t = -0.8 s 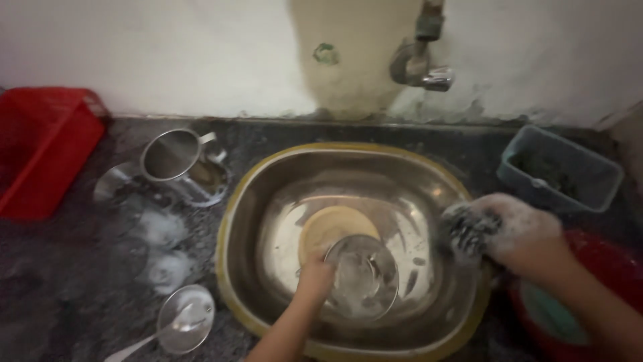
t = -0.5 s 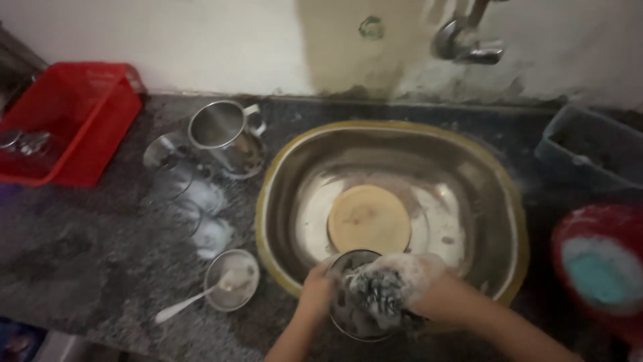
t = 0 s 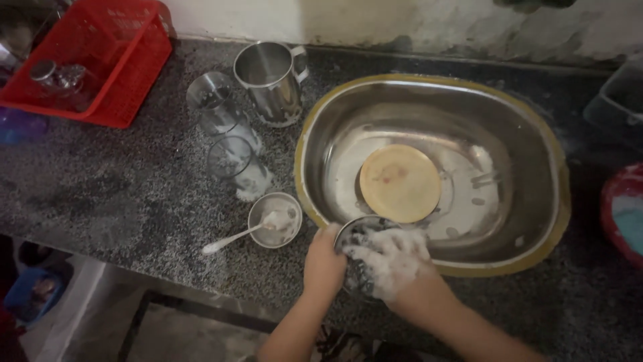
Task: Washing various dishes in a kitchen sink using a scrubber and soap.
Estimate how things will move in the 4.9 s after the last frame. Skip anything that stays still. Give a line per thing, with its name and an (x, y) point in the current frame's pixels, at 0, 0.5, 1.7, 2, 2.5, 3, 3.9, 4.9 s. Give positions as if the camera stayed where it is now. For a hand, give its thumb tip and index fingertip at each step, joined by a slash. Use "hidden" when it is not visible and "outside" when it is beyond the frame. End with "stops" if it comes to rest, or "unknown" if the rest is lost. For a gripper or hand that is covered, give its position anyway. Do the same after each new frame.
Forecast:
shallow steel bowl: (372, 257) (380, 255) (381, 259) (378, 260) (387, 256) (385, 254) (388, 252) (398, 276)
soapy steel wool scrubber: (368, 251) (383, 248) (377, 267) (390, 261) (423, 254) (424, 226) (424, 236) (426, 271)
left hand: (337, 249)/(341, 230) (347, 237)/(358, 211) (348, 237)/(366, 210) (349, 238)/(366, 211) (352, 237)/(364, 208) (352, 236)/(361, 209) (353, 240)/(348, 216) (370, 249)/(370, 241)
right hand: (377, 285)/(350, 246) (387, 274)/(367, 258) (354, 289)/(356, 251) (370, 282)/(361, 261) (388, 276)/(383, 265) (384, 251)/(379, 241) (394, 270)/(379, 247) (409, 307)/(392, 293)

